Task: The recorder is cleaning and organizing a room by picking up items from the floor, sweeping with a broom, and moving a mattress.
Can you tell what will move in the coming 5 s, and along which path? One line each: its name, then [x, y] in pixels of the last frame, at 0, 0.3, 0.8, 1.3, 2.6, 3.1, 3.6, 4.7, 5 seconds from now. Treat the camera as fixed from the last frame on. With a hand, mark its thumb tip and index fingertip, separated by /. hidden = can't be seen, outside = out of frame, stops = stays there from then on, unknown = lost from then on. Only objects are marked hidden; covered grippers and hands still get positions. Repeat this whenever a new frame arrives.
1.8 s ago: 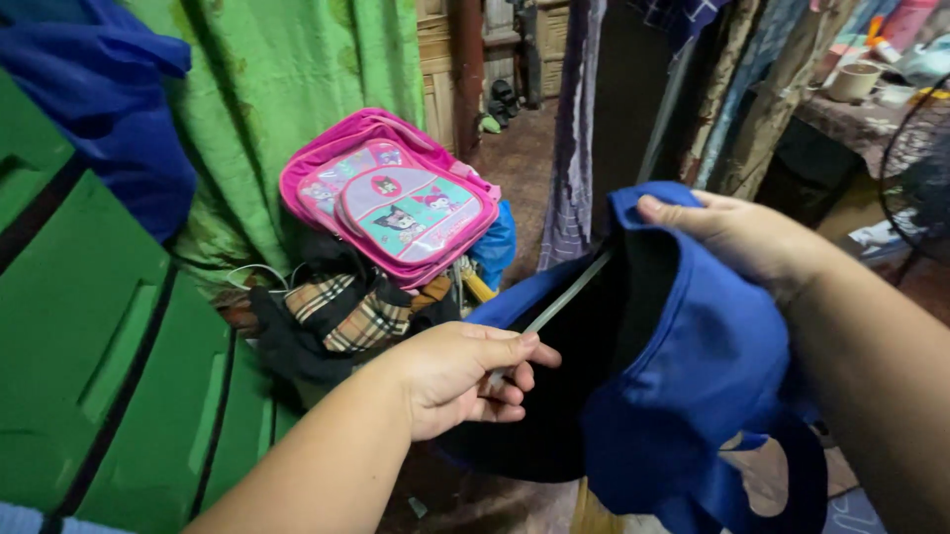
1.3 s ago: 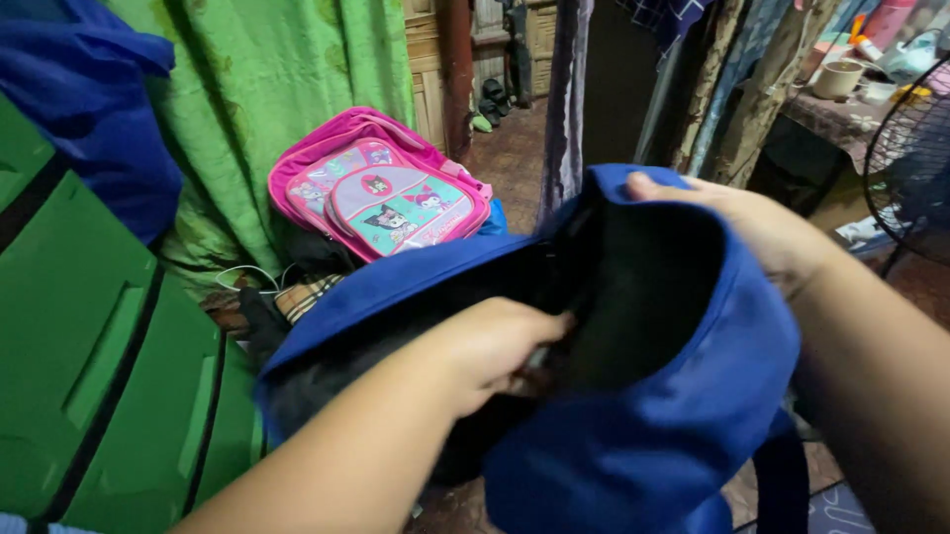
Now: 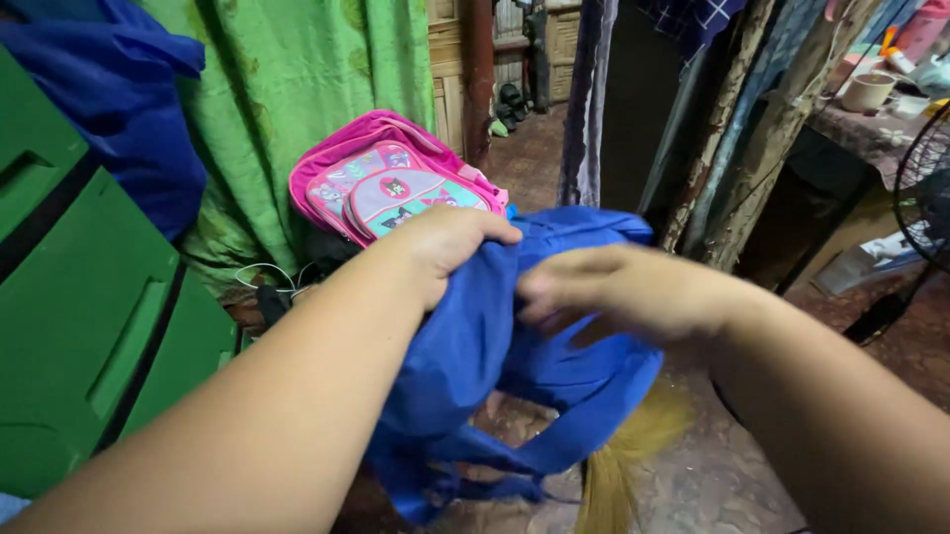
blue backpack: [512, 341] [555, 278] [511, 264] [558, 333] [536, 375] [563, 286] [515, 251] [469, 315] [457, 277]
left hand: [522, 222]/[536, 246] [441, 185]/[459, 194] [333, 226]/[361, 242] [461, 272]/[437, 245] [474, 291]/[426, 240] [555, 245]/[530, 251] [472, 137]/[463, 160] [428, 202]/[409, 204] [398, 164]/[418, 181]
right hand: [541, 282]/[533, 294] [704, 276]/[706, 264] [662, 188]/[644, 181] [502, 180]/[522, 169] [558, 234]/[539, 248] [561, 121]/[548, 130] [542, 229]/[542, 206] [526, 331]/[536, 321] [563, 318]/[568, 329]

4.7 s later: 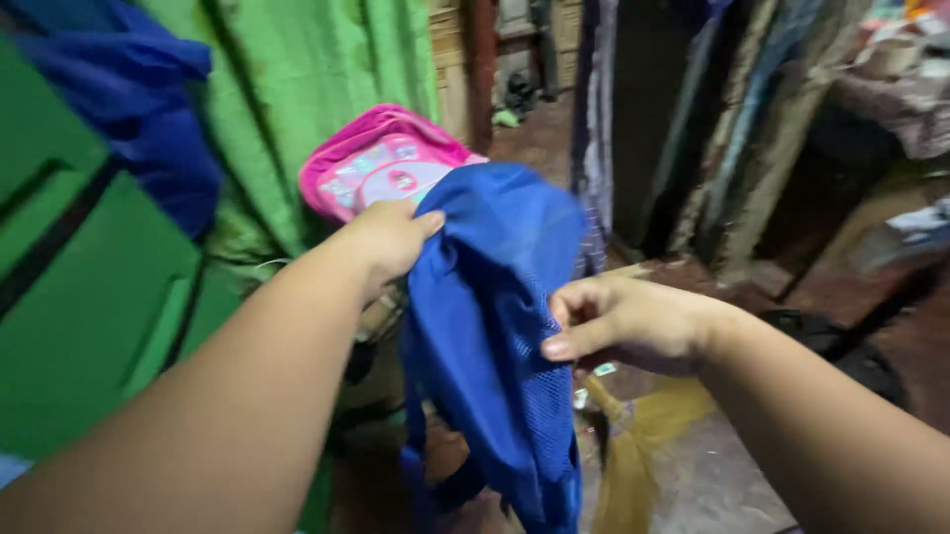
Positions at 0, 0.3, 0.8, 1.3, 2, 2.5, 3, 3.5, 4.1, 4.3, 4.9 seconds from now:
blue backpack: [497, 334] [484, 295] [481, 283] [489, 297] [483, 234] [461, 200] [445, 248] [451, 257] [420, 228] [425, 241] [465, 201]
small purple packet: hidden hidden hidden [578, 309] hidden hidden hidden hidden [684, 261] [675, 267] [599, 273]
left hand: [453, 221]/[435, 222] [422, 186]/[442, 202] [370, 195]/[398, 197] [327, 266]/[350, 271] [333, 138]/[363, 140] [337, 4]/[384, 32] [301, 18]/[349, 41] [316, 50]/[352, 70] [310, 59]/[342, 73] [310, 65]/[345, 80] outside/[383, 1]
right hand: [555, 352]/[566, 341] [594, 334]/[600, 345] [602, 315]/[597, 323] [647, 250]/[644, 257] [646, 269]/[662, 252] [587, 288]/[562, 283] [549, 359]/[537, 362] [588, 381]/[571, 374] [707, 274]/[700, 266] [698, 280]/[694, 262] [619, 265]/[611, 277]

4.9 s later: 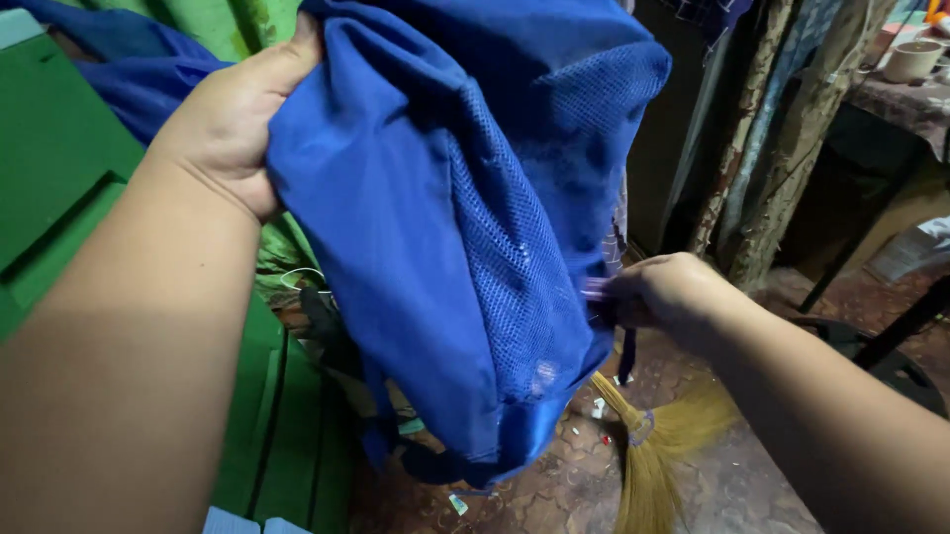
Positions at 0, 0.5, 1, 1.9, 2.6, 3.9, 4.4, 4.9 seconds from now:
blue backpack: [460, 223] [449, 236] [504, 274] [514, 298] [513, 329] [464, 193] [430, 246] [430, 246]
small purple packet: [597, 288] hidden hidden [612, 316] [619, 389] hidden hidden hidden
left hand: [313, 23]/[376, 37] [311, 38]/[372, 52] [392, 100]/[443, 115] [360, 161]/[401, 170] [364, 210]/[395, 224] [362, 192]/[356, 194] [418, 274]/[381, 241] [478, 350]/[459, 336]
right hand: [616, 280]/[609, 291] [573, 290]/[574, 291] [570, 315]/[567, 318] [625, 293]/[629, 329] [627, 328]/[609, 359] [549, 80]/[547, 77] [511, 302]/[526, 272] [577, 368]/[584, 354]

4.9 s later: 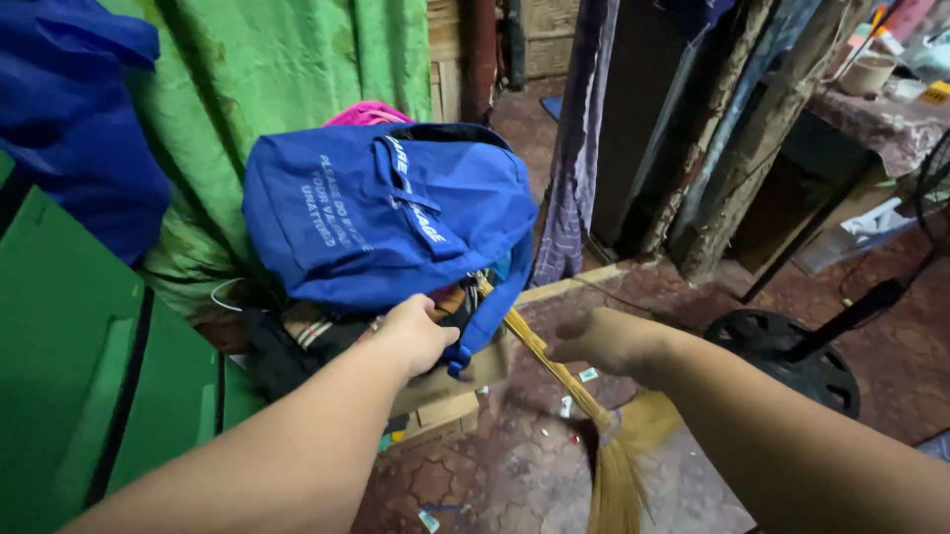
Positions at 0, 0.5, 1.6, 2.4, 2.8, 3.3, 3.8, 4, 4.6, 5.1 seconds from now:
blue backpack: [389, 212] [389, 212] [466, 177] [428, 221] [438, 203] stops
translucent glue stick: hidden hidden hidden hidden hidden hidden [505, 475] [505, 475] [505, 475] [488, 383]
straw broom: [601, 418] [601, 418] [601, 418] [703, 439] [647, 402] [721, 390] [708, 379] [662, 397] [560, 323] [560, 323]
left hand: [450, 327]/[431, 311] [493, 380]/[475, 376] [519, 312]/[513, 305] [474, 319]/[444, 296] [501, 359]/[490, 368] [447, 465]/[427, 455] [483, 486]/[470, 499] [464, 483]/[454, 487] [406, 410]/[400, 402] [397, 389]/[383, 384]
right hand: [553, 356]/[561, 339] [583, 358]/[592, 370] [607, 319]/[601, 319] [720, 386]/[716, 394] [697, 374]/[700, 387] [673, 473]/[681, 455] [657, 493]/[695, 452] [614, 495]/[654, 464] [503, 395]/[493, 382] [490, 388]/[491, 385]

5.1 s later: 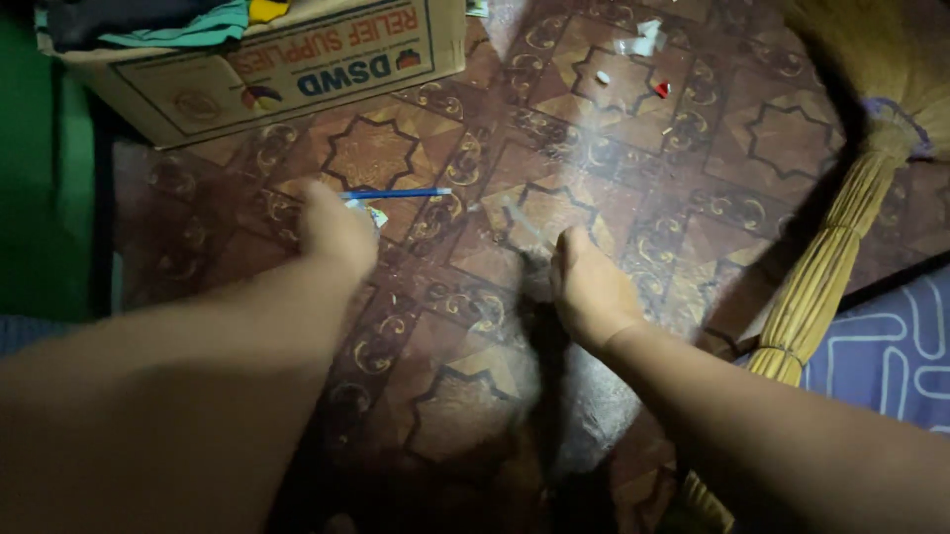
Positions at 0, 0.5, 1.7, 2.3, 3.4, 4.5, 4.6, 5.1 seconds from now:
translucent glue stick: [552, 252] [566, 277] outside hidden hidden hidden hidden hidden
blue pen: [395, 193] [406, 219] hidden hidden hidden hidden hidden hidden
beaded bracelet: [343, 212] [330, 197] outside hidden hidden hidden hidden hidden
left hand: [365, 216]/[341, 200] [383, 227]/[383, 213] outside unknown
right hand: [555, 266]/[558, 256] [549, 269]/[549, 276] outside unknown

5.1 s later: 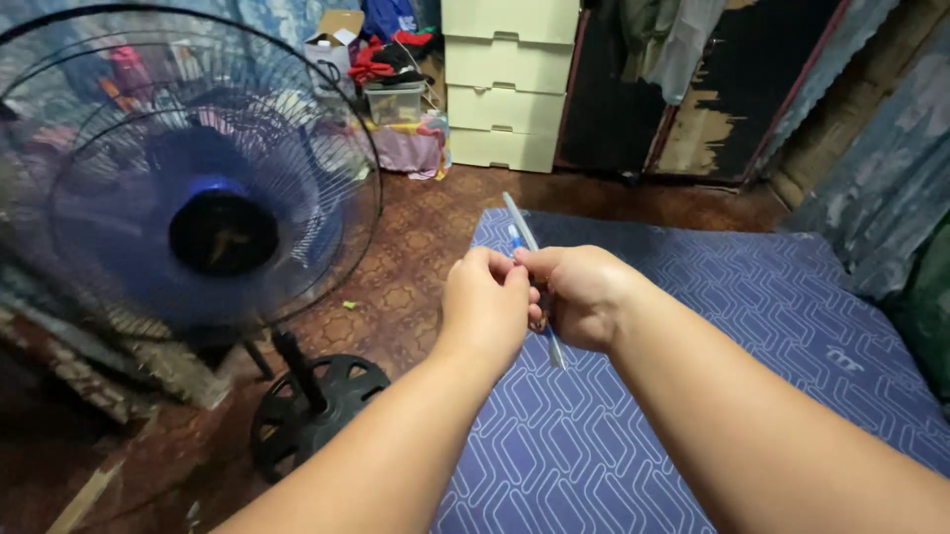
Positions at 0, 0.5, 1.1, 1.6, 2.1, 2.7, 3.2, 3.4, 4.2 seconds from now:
translucent glue stick: [537, 274] [520, 170] [490, 116] [440, 63] [386, 38] [298, 19] [235, 19] [230, 39] [207, 42]
blue pen: [531, 289] [520, 179] [490, 116] [440, 61] [389, 37] [301, 20] [241, 20] [233, 39] [214, 45]
beaded bracelet: [534, 314] [522, 193] [500, 142] [457, 78] hidden hidden hidden hidden hidden
left hand: [520, 266]/[515, 275] [501, 152]/[499, 159] [482, 104]/[478, 121] [431, 60]/[431, 72] [380, 33]/[380, 46] [295, 20]/[298, 23] [233, 32]/[236, 45] [237, 48]/[232, 60] [199, 57]/[188, 64]
right hand: [515, 253]/[511, 275] [508, 161]/[508, 163] [482, 120]/[474, 119] [433, 66]/[431, 70] [389, 44]/[391, 51] [303, 23]/[305, 30] [246, 20]/[246, 27] [237, 40]/[233, 43] [233, 45]/[223, 48]

